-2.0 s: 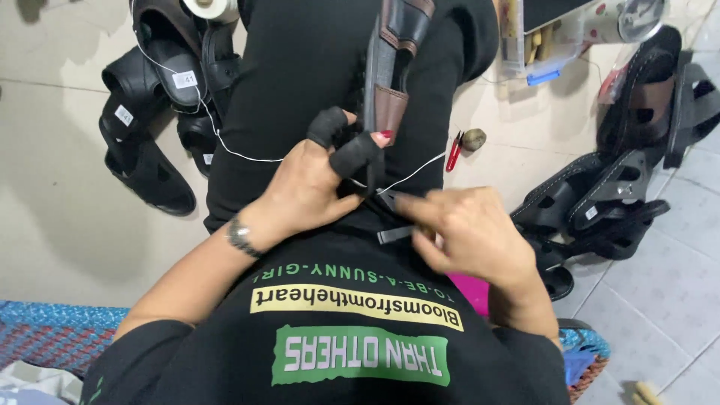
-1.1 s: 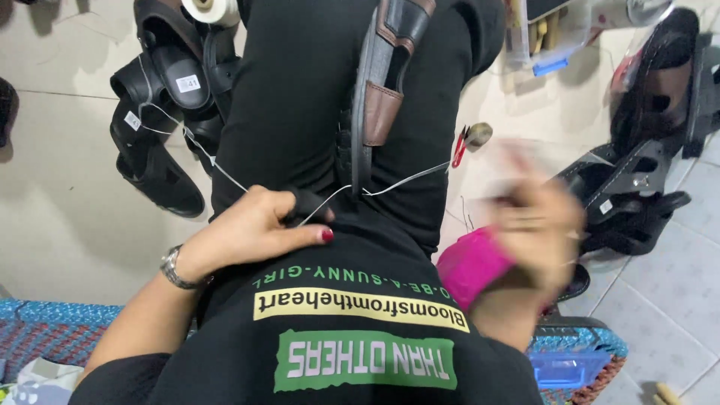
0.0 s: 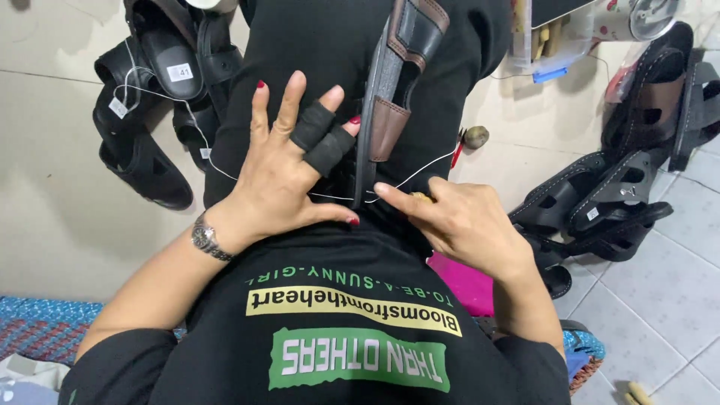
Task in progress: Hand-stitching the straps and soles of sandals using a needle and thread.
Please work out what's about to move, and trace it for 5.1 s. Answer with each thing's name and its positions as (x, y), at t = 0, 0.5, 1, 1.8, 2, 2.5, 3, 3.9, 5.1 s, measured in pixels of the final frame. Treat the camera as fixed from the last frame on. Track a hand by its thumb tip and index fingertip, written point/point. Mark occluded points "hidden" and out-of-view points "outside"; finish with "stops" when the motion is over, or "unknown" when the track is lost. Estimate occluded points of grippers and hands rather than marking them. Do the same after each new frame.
wooden-handled stitching awl: (421, 199) (392, 187) (385, 187) (424, 228) (424, 222) (464, 217) (452, 206) (427, 200) (379, 186)
white stitching thread: (369, 201) (369, 201) (349, 193) (364, 199) (365, 199) (360, 188) (362, 190) (358, 197) (340, 192)
left hand: (356, 217)/(357, 122) (365, 201)/(370, 122) (334, 202)/(340, 182) (369, 200)/(330, 189) (369, 201)/(335, 187) (315, 180)/(307, 135) (318, 209)/(307, 173) (218, 151)/(181, 118) (324, 212)/(333, 196)
right hand: (411, 214)/(383, 184) (403, 209)/(375, 181) (389, 198)/(385, 182) (389, 245)/(393, 240) (389, 240)/(393, 237) (457, 180)/(458, 169) (465, 193)/(457, 160) (435, 207)/(410, 172) (381, 197)/(380, 184)

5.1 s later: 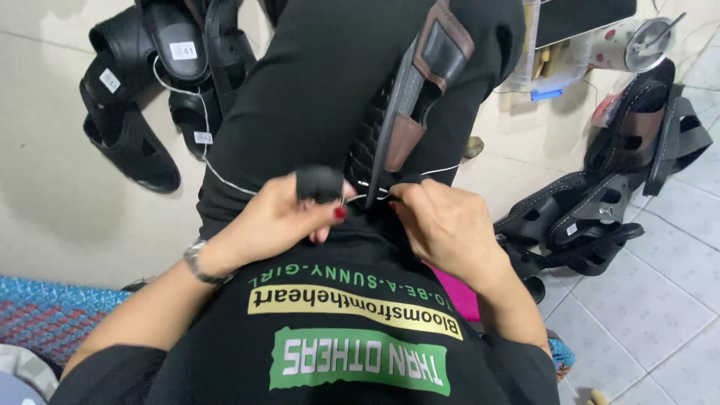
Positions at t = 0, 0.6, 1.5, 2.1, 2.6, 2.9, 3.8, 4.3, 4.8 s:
wooden-handled stitching awl: (394, 194) (452, 241) (444, 218) (425, 226) (455, 181) (430, 202) (400, 203) (390, 195) (441, 224)
white stitching thread: (358, 197) (376, 194) (335, 203) (363, 193) (367, 195) (371, 194) (369, 205) (355, 185) (380, 197)
left hand: (339, 215)/(348, 200) (381, 207)/(335, 185) (300, 205)/(285, 155) (318, 224)/(286, 219) (296, 223)/(258, 237) (293, 174)/(279, 91) (345, 209)/(338, 189) (374, 215)/(343, 193) (377, 232)/(344, 179)
right hand: (395, 204)/(395, 191) (445, 249)/(441, 212) (438, 193)/(438, 183) (403, 230)/(408, 188) (433, 166)/(436, 163) (425, 214)/(407, 181) (401, 209)/(404, 194) (394, 209)/(380, 187) (402, 228)/(402, 222)

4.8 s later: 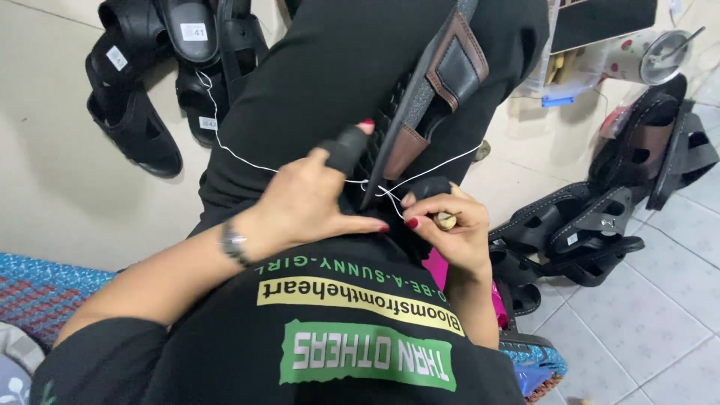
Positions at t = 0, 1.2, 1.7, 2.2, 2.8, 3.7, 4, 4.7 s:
wooden-handled stitching awl: (443, 220) (431, 213) (411, 208) (625, 256) (461, 182) (409, 200) (400, 195) (459, 251)
white stitching thread: (382, 190) (383, 189) (391, 188) (373, 198) (376, 193) (377, 194) (366, 200) (378, 190)
left hand: (378, 226)/(347, 171) (356, 186)/(364, 134) (355, 181)/(364, 139) (289, 142)/(303, 115) (327, 229)/(281, 233) (368, 214)/(392, 125) (345, 218)/(332, 190) (373, 209)/(363, 152)
right hand: (403, 223)/(404, 216) (435, 193)/(426, 193) (420, 192)/(410, 174) (628, 237)/(625, 246) (430, 176)/(433, 179) (411, 217)/(392, 184) (400, 210)/(405, 194) (463, 263)/(449, 218)

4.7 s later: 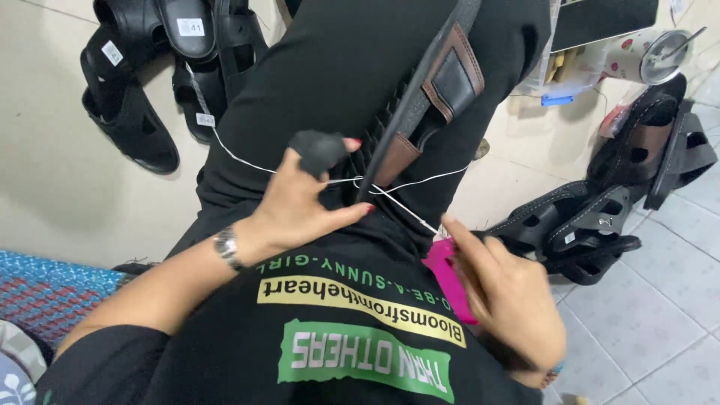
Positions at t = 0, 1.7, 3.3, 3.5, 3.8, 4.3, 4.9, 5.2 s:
brown and black sandal: (423, 108) (425, 100) (425, 100) (425, 100) (428, 93) (415, 81) (428, 89) (425, 93)
wooden-handled stitching awl: (459, 253) hidden (458, 194) (429, 188) (432, 184) (400, 170) (391, 174) (459, 233)
white stitching thread: (376, 188) (352, 197) hidden (369, 173) (369, 173) (369, 173) (361, 161) (379, 174)
left hand: (370, 208)/(361, 149) (174, 72)/(150, 31) unknown
right hand: (463, 265)/(449, 218) (682, 272)/(696, 287) (449, 207)/(438, 169) (422, 199)/(399, 164) (427, 200)/(397, 162) (396, 187)/(386, 154) (390, 183)/(390, 165) (450, 244)/(449, 200)

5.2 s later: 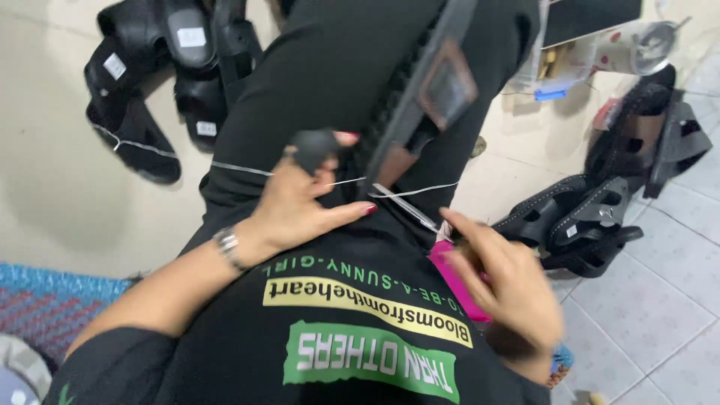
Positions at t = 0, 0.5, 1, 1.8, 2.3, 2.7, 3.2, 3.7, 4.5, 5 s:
wooden-handled stitching awl: (459, 245) (453, 229) (451, 204) (448, 169) (431, 198) (428, 195) (401, 189) (395, 186) (465, 199) (534, 221)
white stitching thread: (376, 189) (392, 201) (375, 187) (375, 176) (371, 193) (371, 193) (371, 193) (369, 180) (391, 189) (372, 176)
left hand: (364, 209)/(334, 178) (384, 226)/(381, 134) (198, 89)/(183, 57) (342, 204)/(298, 209) (328, 195)/(331, 84) (356, 215)/(382, 121) (354, 205)/(356, 143) (364, 201)/(355, 183) (389, 219)/(371, 144) (299, 158)/(297, 132)
right hand: (450, 256)/(448, 212) (434, 249)/(428, 243) (678, 252)/(677, 248) (424, 161)/(422, 170) (422, 215)/(403, 178) (423, 208)/(393, 177) (397, 202)/(395, 178) (404, 195)/(396, 176) (448, 229)/(442, 221) (512, 182)/(517, 181)

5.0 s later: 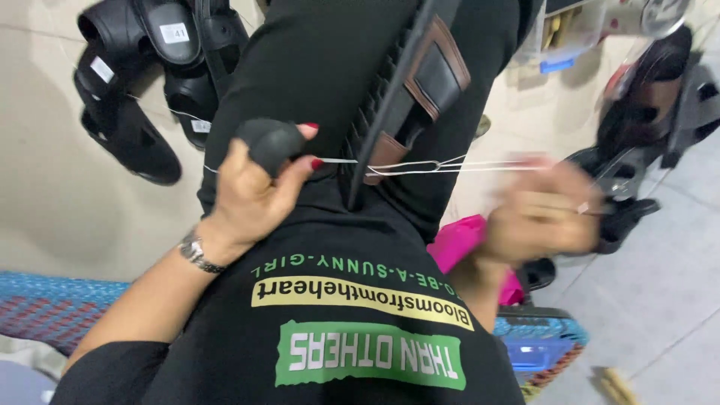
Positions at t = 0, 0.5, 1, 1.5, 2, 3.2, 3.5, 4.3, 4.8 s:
brown and black sandal: (405, 97) (405, 97) (420, 89) (413, 73) (405, 65) (408, 100) (408, 102) (414, 101) (418, 94)
wooden-handled stitching awl: (546, 209) (441, 191) (487, 133) (494, 108) (430, 98) (431, 191) (427, 193) (393, 183) (477, 233)
white stitching thread: (371, 169) (383, 168) (393, 165) (405, 172) (405, 172) (405, 172) (405, 172) (359, 181) (383, 172)
left hand: (296, 155)/(292, 128) (338, 189)/(342, 158) (325, 212)/(280, 222) (372, 171)/(378, 93) (368, 162)/(395, 118) (355, 208)/(385, 107) (368, 208)/(390, 120) (346, 195)/(355, 171) (372, 205)/(357, 141)
right hand: (521, 169)/(526, 167) (426, 194)/(438, 160) (461, 120)/(468, 127) (464, 94)/(487, 50) (424, 101)/(429, 79) (422, 202)/(397, 171) (425, 211)/(394, 170) (401, 194)/(399, 181) (466, 240)/(452, 198)

